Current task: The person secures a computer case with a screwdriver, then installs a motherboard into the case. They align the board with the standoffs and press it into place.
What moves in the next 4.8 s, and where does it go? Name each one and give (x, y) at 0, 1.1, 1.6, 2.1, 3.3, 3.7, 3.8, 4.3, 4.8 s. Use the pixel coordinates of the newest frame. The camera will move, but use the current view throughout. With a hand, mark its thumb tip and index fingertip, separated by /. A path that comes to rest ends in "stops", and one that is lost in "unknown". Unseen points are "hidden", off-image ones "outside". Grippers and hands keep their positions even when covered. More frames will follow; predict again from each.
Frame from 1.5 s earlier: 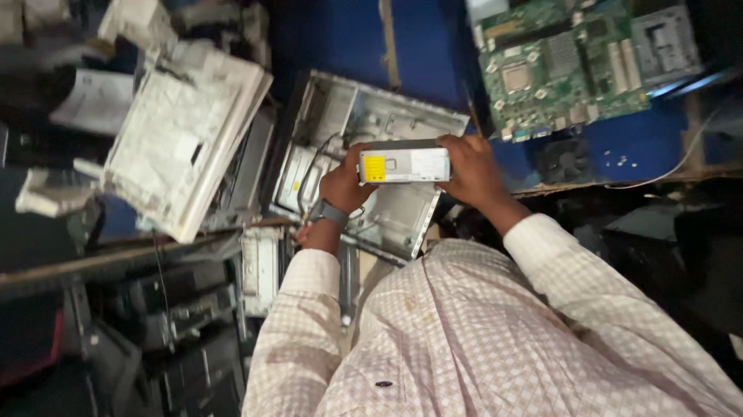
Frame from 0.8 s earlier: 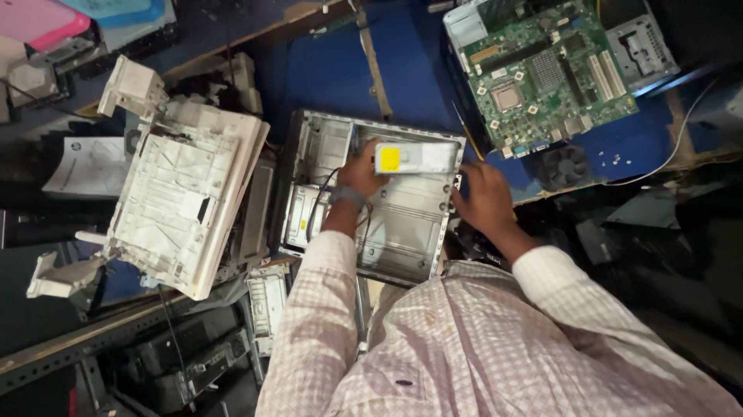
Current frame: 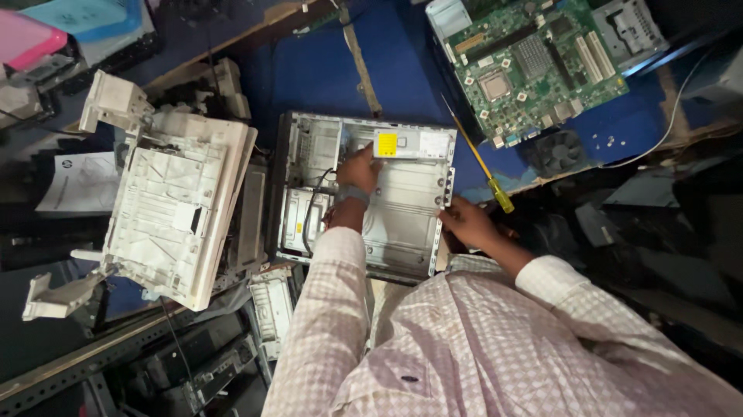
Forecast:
silver power supply with yellow label: (412, 145) (408, 155) (419, 173) stops
long yellow screwdriver: (482, 164) (482, 164) (482, 164) (496, 184) (495, 272) (493, 271) (500, 268) (518, 279) (489, 257)
small silver screw: hidden hidden hidden hidden hidden hidden hidden (507, 253) (470, 235)
left hand: (382, 163)/(375, 140) (407, 172)/(381, 147) (423, 193)/(394, 166) (459, 227)/(459, 218) (477, 273)/(480, 266) (480, 263)/(483, 251) (493, 255)/(497, 246) (498, 259)/(506, 256) (439, 229)/(447, 223)
right hand: (439, 211)/(442, 205) (440, 208)/(442, 215) (466, 212)/(474, 209) (507, 219)/(507, 200) (612, 144)/(622, 142) (598, 174)/(598, 176) (542, 229)/(543, 227) (509, 256)/(514, 247) (531, 289)/(542, 290)

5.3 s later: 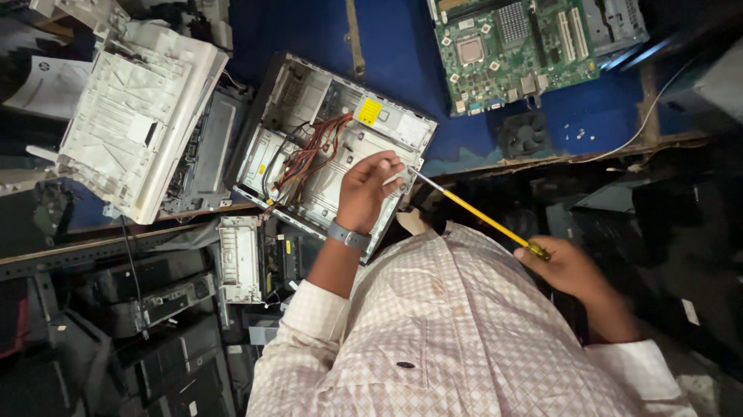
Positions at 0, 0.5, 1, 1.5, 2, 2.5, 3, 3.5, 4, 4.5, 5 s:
silver power supply with yellow label: (395, 122) (395, 122) (395, 122) (395, 122) (395, 122) (395, 122) (395, 122) (406, 126) stops
long yellow screwdriver: (477, 213) (478, 219) (486, 224) (507, 207) (504, 191) (507, 189) (506, 184) (512, 181) stops
small silver screw: (405, 166) (408, 170) (420, 173) (453, 154) (444, 144) (445, 144) (444, 141) hidden hidden hidden hidden
left hand: (385, 165)/(392, 155) (405, 171)/(415, 165) (416, 176)/(424, 169) (449, 158)/(451, 154) (450, 159)/(445, 145) (454, 163)/(445, 144) (451, 165)/(443, 145) (405, 126)/(375, 99) (397, 145)/(373, 98) (399, 151)/(378, 100) (403, 150)/(377, 100)
right hand: (517, 255)/(528, 265) (518, 260)/(530, 270) (528, 265)/(534, 267) (531, 248)/(541, 255) (529, 226)/(541, 225) (533, 223)/(543, 221) (536, 216)/(545, 216) (541, 212)/(552, 209) (545, 211)/(557, 205) (555, 210)/(563, 211) (564, 204)/(566, 215)

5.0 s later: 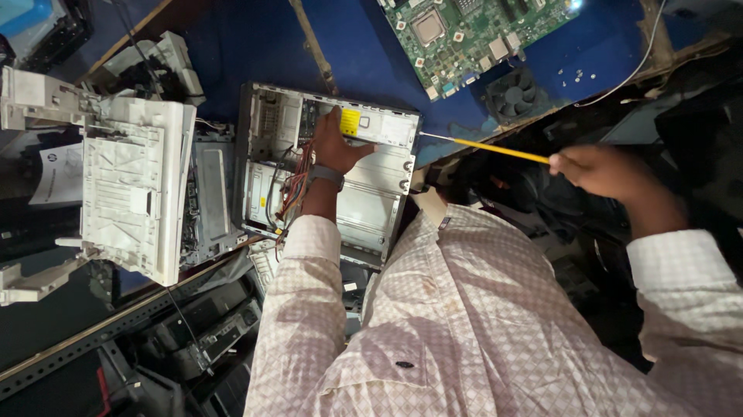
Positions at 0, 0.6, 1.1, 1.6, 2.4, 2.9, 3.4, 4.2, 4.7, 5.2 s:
right hand: (553, 162)/(559, 172) (545, 177)/(555, 176) (554, 171)/(557, 166) (552, 172)/(560, 171) (548, 168)/(559, 173) (546, 167)/(554, 173) (549, 165)/(563, 172) (547, 150)/(561, 180) (546, 150)/(560, 179) (540, 159)/(556, 176)

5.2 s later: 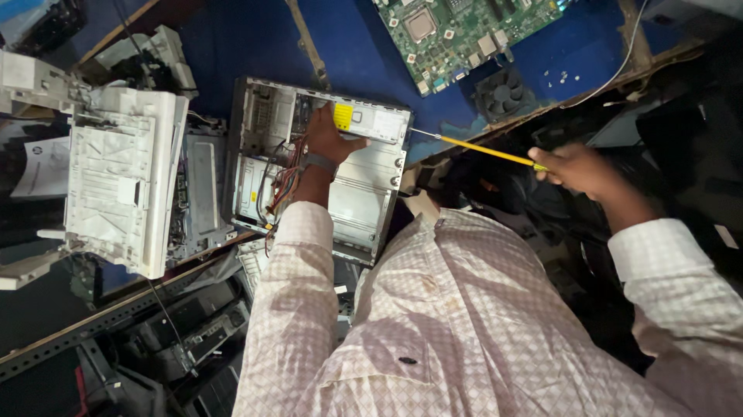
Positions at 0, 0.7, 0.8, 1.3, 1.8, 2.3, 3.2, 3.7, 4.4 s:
long yellow screwdriver: (485, 149) (488, 145) (487, 140) (480, 155) (453, 178) (414, 202) (433, 195) (453, 210) (474, 208)
small silver screw: hidden hidden hidden hidden hidden hidden hidden (459, 204) (386, 139)
left hand: (368, 144)/(337, 101) (366, 144)/(333, 103) (366, 143)/(332, 101) (365, 145)/(328, 103) (429, 173)/(437, 156) (409, 197)/(417, 195) (430, 185)/(438, 189) (453, 203)/(460, 204) (377, 149)/(381, 139)
right hand: (530, 157)/(546, 175) (535, 167)/(551, 162) (536, 161)/(553, 156) (528, 170)/(543, 187) (492, 211)/(501, 221) (581, 51)/(589, 36) (486, 155)/(488, 158) (464, 203)/(479, 190) (512, 243)/(526, 250)

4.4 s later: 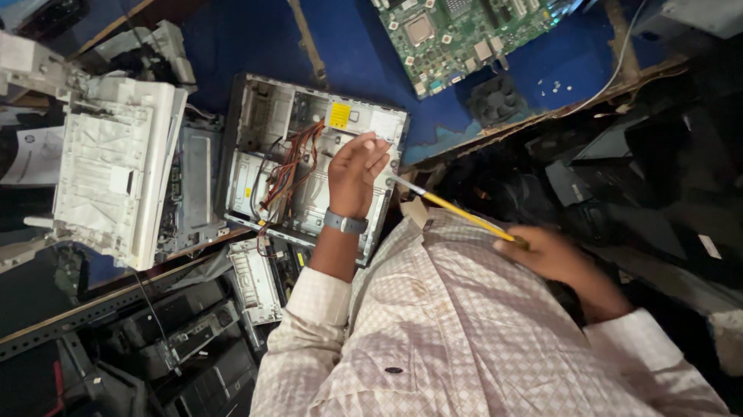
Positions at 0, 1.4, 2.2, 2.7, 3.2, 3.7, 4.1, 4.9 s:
long yellow screwdriver: (461, 212) (474, 206) (478, 177) (478, 174) (476, 175) (477, 174) (475, 179) (479, 183)
small silver screw: (376, 140) (414, 162) (414, 151) (415, 149) (412, 148) (411, 149) (412, 151) (420, 149)
left hand: (368, 149)/(371, 140) (412, 164)/(415, 162) (422, 157)/(413, 148) (426, 159)/(414, 147) (426, 161)/(412, 148) (424, 158)/(412, 148) (418, 162)/(410, 152) (430, 161)/(420, 150)
right hand: (497, 247)/(511, 254) (513, 249)/(516, 249) (512, 202)/(519, 190) (510, 198)/(515, 187) (511, 199)/(512, 188) (514, 192)/(513, 190) (509, 201)/(509, 202) (511, 205)/(510, 201)

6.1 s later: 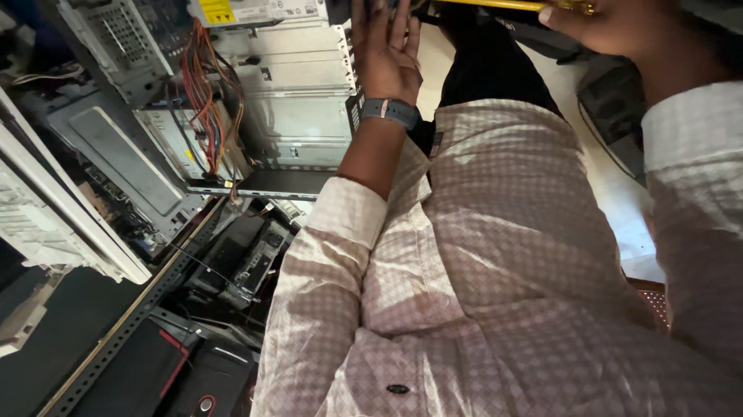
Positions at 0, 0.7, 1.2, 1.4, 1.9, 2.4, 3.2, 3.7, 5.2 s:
long yellow screwdriver: (493, 3) outside outside outside (469, 4) (468, 6) outside outside outside
left hand: (382, 12)/outside (388, 17)/outside (385, 16)/outside (385, 19)/outside (384, 15)/outside outside/(387, 2) outside (418, 6)/(426, 27) (368, 115)/(325, 79)
right hand: (552, 21)/(565, 0) (552, 8)/outside (554, 6)/outside (547, 3)/outside (544, 14)/(545, 16) (559, 1)/(564, 24) (560, 3)/outside (551, 6)/outside outside

